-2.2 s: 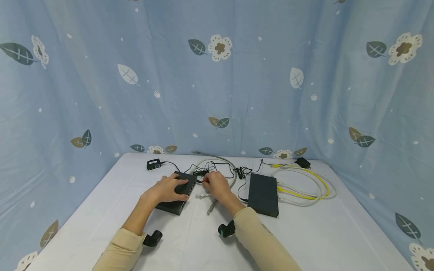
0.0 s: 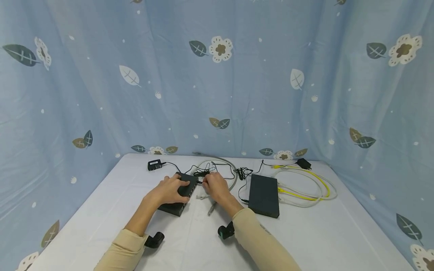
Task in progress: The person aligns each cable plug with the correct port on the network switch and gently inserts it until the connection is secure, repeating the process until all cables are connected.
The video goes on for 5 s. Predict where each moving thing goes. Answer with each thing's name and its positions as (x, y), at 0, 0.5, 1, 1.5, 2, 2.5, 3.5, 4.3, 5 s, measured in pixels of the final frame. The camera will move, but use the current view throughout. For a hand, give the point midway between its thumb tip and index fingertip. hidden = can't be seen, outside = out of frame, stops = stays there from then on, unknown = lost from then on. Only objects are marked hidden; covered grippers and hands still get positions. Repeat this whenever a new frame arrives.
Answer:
right hand: (201, 185) (201, 185) (201, 185) (202, 190) (207, 193) (209, 196) (210, 197) (209, 192) (210, 189)

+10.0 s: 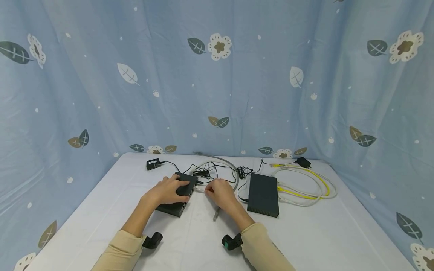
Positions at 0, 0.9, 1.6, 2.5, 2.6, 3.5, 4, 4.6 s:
right hand: (203, 192) (203, 194) (202, 193) (209, 188) (210, 189) (218, 199) (220, 203) (221, 210)

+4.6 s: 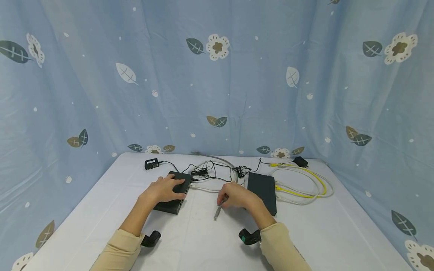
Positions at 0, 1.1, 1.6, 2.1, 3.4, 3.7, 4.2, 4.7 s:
right hand: (219, 209) (213, 203) (210, 199) (209, 197) (207, 199) (206, 201) (205, 196) (203, 194)

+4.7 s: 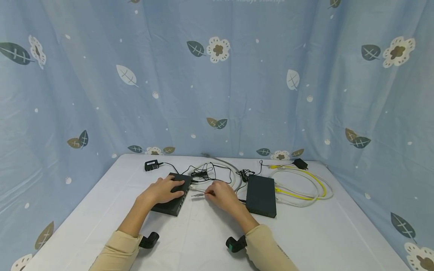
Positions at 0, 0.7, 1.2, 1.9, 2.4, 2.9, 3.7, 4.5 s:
right hand: (203, 196) (201, 195) (200, 196) (198, 196) (198, 196) (197, 197) (196, 197) (194, 196)

